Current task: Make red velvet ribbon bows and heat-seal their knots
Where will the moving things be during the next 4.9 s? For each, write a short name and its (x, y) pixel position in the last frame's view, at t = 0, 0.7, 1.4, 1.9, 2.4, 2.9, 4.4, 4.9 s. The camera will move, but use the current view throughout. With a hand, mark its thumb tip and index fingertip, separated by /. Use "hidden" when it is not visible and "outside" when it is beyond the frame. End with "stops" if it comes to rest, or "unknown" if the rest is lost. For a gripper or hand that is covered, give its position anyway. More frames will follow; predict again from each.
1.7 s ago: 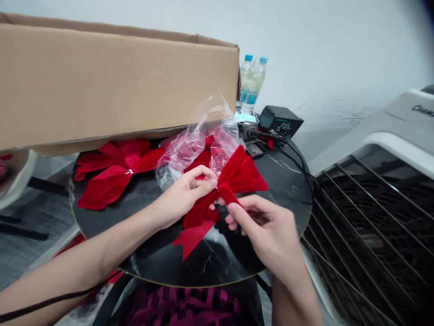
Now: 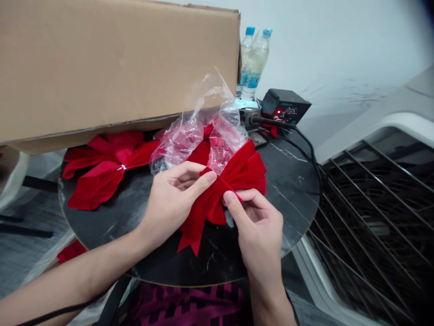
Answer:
short red velvet strip: (218, 186) (219, 186) (218, 187) (220, 188) (219, 188) (219, 195) (218, 187) (213, 190)
left hand: (219, 174)/(214, 177) (219, 174)/(212, 177) (220, 178)/(214, 177) (221, 176)/(214, 173) (219, 174)/(213, 172) (220, 183)/(205, 177) (213, 178)/(210, 202) (218, 196)/(210, 195)
right hand: (225, 193)/(229, 202) (222, 196)/(227, 203) (224, 196)/(226, 199) (220, 198)/(226, 201) (219, 199)/(225, 201) (219, 204)/(228, 206) (238, 215)/(229, 194) (237, 217)/(210, 206)

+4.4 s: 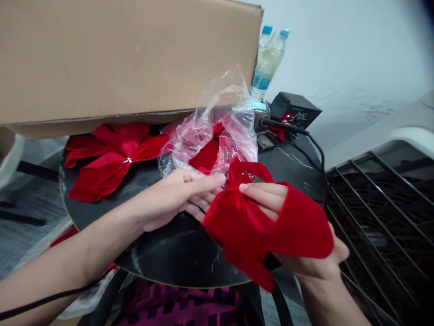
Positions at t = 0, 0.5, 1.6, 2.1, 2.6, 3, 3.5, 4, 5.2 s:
red velvet bow: (233, 192) (226, 192) (225, 188) (222, 195) (219, 199) (218, 203) (222, 204) (223, 195) (224, 187)
short red velvet strip: (233, 188) (226, 191) (229, 196) (224, 197) (220, 197) (218, 203) (222, 203) (224, 194) (225, 187)
left hand: (229, 180)/(224, 204) (231, 198)/(223, 196) (225, 188)/(220, 196) (229, 195)/(217, 179) (225, 203)/(213, 178) (224, 213)/(223, 182) (226, 210)/(224, 182) (221, 203)/(225, 202) (230, 190)/(225, 186)
right hand: (252, 219)/(243, 196) (249, 220)/(222, 208) (256, 194)/(243, 191) (241, 212)/(228, 205) (231, 205)/(222, 201) (227, 203)/(224, 206) (230, 201)/(226, 191) (233, 195)/(230, 188) (242, 196)/(242, 193)

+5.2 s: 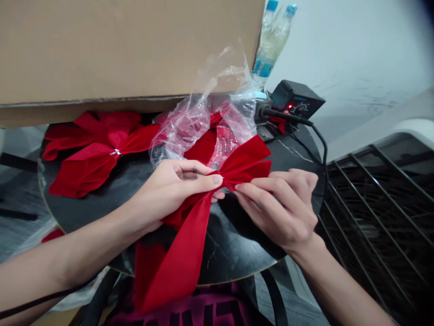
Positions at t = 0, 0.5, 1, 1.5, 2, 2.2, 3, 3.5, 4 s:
red velvet bow: (221, 181) (219, 170) (214, 168) (213, 163) (221, 171) (221, 174) (221, 188) (219, 194) (226, 208)
short red velvet strip: (222, 181) (219, 170) (214, 167) (213, 162) (221, 171) (221, 174) (221, 188) (219, 194) (226, 208)
left hand: (228, 185)/(222, 180) (223, 182)/(220, 164) (219, 170)/(215, 159) (216, 168)/(213, 157) (221, 182)/(215, 156) (219, 186)/(212, 164) (226, 191)/(219, 160) (219, 206)/(219, 171) (230, 218)/(230, 181)
right hand: (240, 191)/(241, 188) (218, 192)/(213, 192) (210, 195)/(205, 193) (234, 197)/(226, 214) (225, 183)/(220, 188) (224, 184)/(221, 194) (235, 196)/(223, 188) (228, 201)/(227, 202) (231, 212)/(229, 210)

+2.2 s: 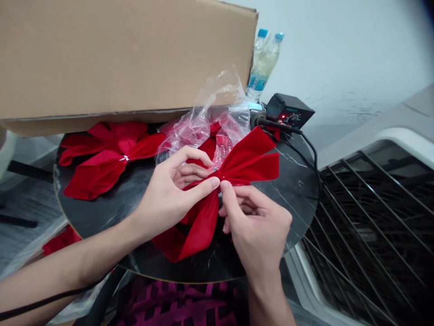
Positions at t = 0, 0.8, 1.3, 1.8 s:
red velvet bow: (220, 177) (220, 189) (218, 194) (224, 206)
short red velvet strip: (220, 177) (220, 189) (218, 194) (224, 206)
left hand: (218, 187)/(212, 167) (224, 191)/(218, 164) (218, 205)/(218, 174) (228, 215)/(227, 182)
right hand: (222, 185)/(220, 195) (232, 195)/(221, 189) (226, 200)/(225, 201) (229, 210)/(227, 209)

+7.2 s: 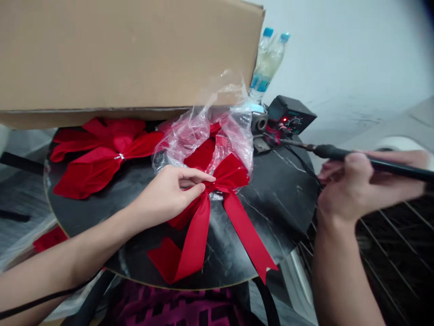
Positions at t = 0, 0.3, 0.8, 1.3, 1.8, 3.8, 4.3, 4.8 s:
red velvet bow: (212, 186) (213, 183) (214, 180) (222, 185) (210, 196) (70, 227) hidden hidden
short red velvet strip: (210, 187) (210, 183) (209, 179) (215, 183) (199, 203) hidden hidden hidden
black soldering iron: (311, 157) (324, 134) (281, 125) stops
red velvet bow: (119, 157) (119, 157) (119, 157) (119, 157) (119, 157) (119, 157) (115, 157) (132, 166)
left hand: (210, 187)/(217, 182) (211, 184)/(217, 178) (209, 180)/(217, 174) (215, 188)/(220, 176) (199, 225)/(197, 187) (51, 177)/(57, 175) (120, 162)/(126, 146) unknown

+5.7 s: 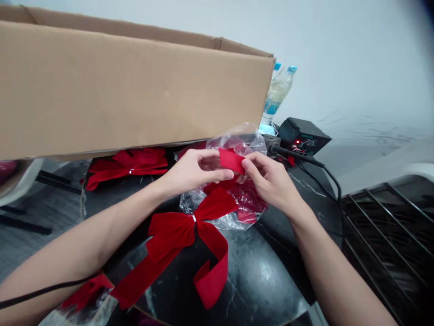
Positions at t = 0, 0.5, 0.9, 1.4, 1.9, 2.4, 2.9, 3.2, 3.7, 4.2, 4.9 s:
red velvet bow: (194, 218) (194, 218) (194, 218) (194, 218) (194, 218) (194, 218) (194, 218) (194, 218) (192, 225) (226, 233) (234, 245)
short red velvet strip: (231, 162) (222, 162) (225, 159) (237, 168) (230, 168) (231, 174) (231, 178) (235, 186) (217, 260) (277, 239) (237, 237)
left hand: (236, 179)/(236, 164) (221, 154)/(219, 154) (224, 169)/(225, 150) (227, 173)/(226, 169) (225, 172)/(223, 166) (226, 175)/(229, 166) (227, 180)/(229, 171) (221, 188)/(221, 178) (196, 238)/(193, 230) (229, 227)/(225, 231) (241, 234)/(239, 234)
right hand: (242, 161)/(240, 170) (244, 150)/(235, 147) (234, 169)/(237, 157) (244, 173)/(244, 166) (237, 177)/(237, 173) (230, 179)/(230, 160) (231, 182)/(230, 181) (236, 192)/(236, 196) (224, 262)/(220, 269) (293, 250)/(288, 251) (242, 247)/(241, 251)

